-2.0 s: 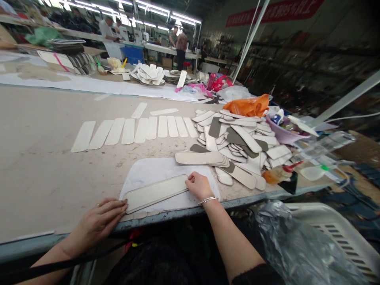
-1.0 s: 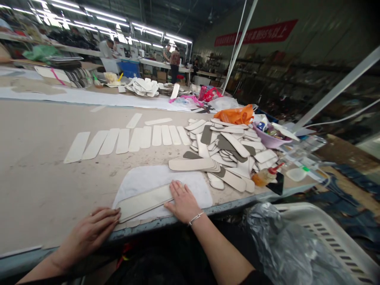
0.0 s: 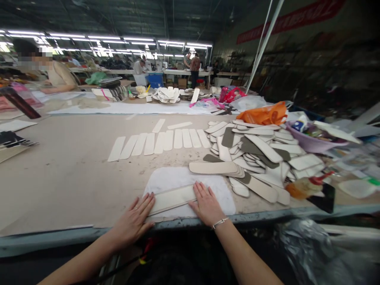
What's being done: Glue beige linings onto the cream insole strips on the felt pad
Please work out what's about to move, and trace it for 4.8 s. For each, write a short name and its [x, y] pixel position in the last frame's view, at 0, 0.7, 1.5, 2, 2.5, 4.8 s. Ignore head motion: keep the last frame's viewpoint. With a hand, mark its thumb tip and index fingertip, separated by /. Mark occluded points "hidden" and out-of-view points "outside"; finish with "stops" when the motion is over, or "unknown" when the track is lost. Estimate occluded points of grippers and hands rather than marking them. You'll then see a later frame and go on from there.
cream insole strip with beige lining: [172, 199] [172, 199] [214, 159] [233, 147] stops
cream insole strip: [213, 167] [213, 167] [213, 167] [213, 167] [199, 173] [174, 203]
beige lining: [116, 149] [116, 149] [116, 149] [116, 149] [116, 149] [162, 193]
right hand: [189, 202]/[193, 186] [189, 198]/[195, 183] [238, 166]/[233, 164] [219, 178]/[221, 169] [208, 185]/[207, 175] [205, 188]/[201, 190]

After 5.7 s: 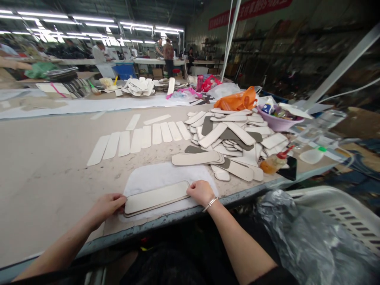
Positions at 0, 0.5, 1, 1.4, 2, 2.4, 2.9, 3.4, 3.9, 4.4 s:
left hand: [128, 200]/[124, 208] [128, 201]/[127, 206] [130, 200]/[125, 208] [130, 201]/[127, 208] [120, 225]/[128, 216] [121, 225]/[129, 218] [121, 227]/[129, 219] [121, 225]/[129, 219] stops
right hand: [191, 191]/[190, 194] [191, 191]/[190, 195] [190, 191]/[190, 195] [190, 191]/[191, 195] [190, 191]/[191, 195] [191, 191]/[190, 194] [190, 192]/[190, 194] [189, 192]/[190, 195] [159, 200]/[166, 180] [173, 204]/[178, 185]

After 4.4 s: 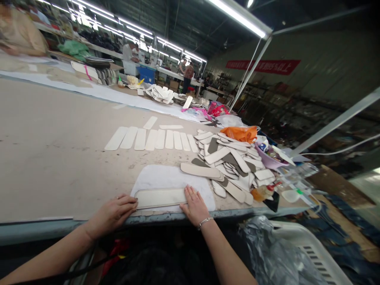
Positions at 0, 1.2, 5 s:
cream insole strip: [200, 171] [200, 171] [179, 191]
left hand: [134, 210]/[140, 209] [140, 217]/[150, 198] unknown
right hand: [179, 204]/[184, 189] [165, 209]/[173, 188] [182, 200]/[179, 197]

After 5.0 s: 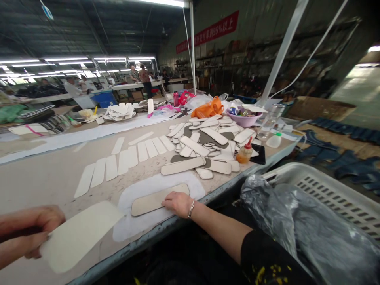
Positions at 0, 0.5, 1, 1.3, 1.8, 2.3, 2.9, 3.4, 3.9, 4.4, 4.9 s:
beige lining: hidden [120, 217] [151, 205] [157, 201] stops
right hand: [165, 207]/[162, 206] [167, 195]/[168, 200] [186, 197]/[186, 200] stops

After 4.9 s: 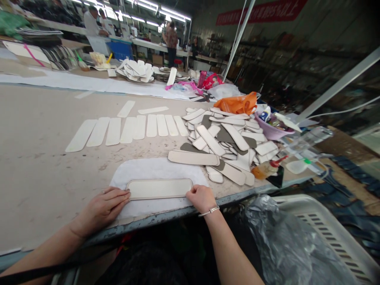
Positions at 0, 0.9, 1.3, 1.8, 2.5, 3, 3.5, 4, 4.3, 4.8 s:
cream insole strip: [160, 190] [160, 190] [160, 190] [160, 190] [160, 190] [160, 190] [160, 190] [159, 194] [157, 194] [233, 130]
left hand: [124, 203]/[131, 198] [125, 203]/[132, 196] [121, 202]/[127, 195] [165, 213]/[170, 189] [132, 205]/[138, 184] [131, 204]/[136, 184] [129, 204]/[136, 185] [158, 214]/[164, 191] [123, 207]/[125, 188] [123, 208]/[125, 190]
right hand: [191, 193]/[191, 197] [138, 217]/[147, 189] [174, 196]/[182, 178] unknown

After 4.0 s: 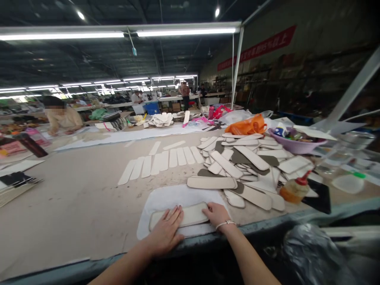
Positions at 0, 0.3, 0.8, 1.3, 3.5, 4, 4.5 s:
cream insole strip: [179, 217] [178, 217] [237, 152] stops
cream insole strip: [211, 183] [211, 183] [211, 183] [212, 181] [174, 219] stops
beige lining: [126, 172] [126, 172] [126, 172] [126, 172] [142, 213] [171, 214] [175, 215]
left hand: [180, 238]/[184, 214] [152, 230]/[153, 211] [152, 232]/[153, 214] [149, 228]/[151, 215] unknown
right hand: [204, 210]/[206, 214] [205, 209]/[207, 214] [217, 190]/[222, 178] [215, 189]/[212, 188] [188, 205]/[186, 211] [202, 216]/[205, 209] [204, 217]/[207, 210]

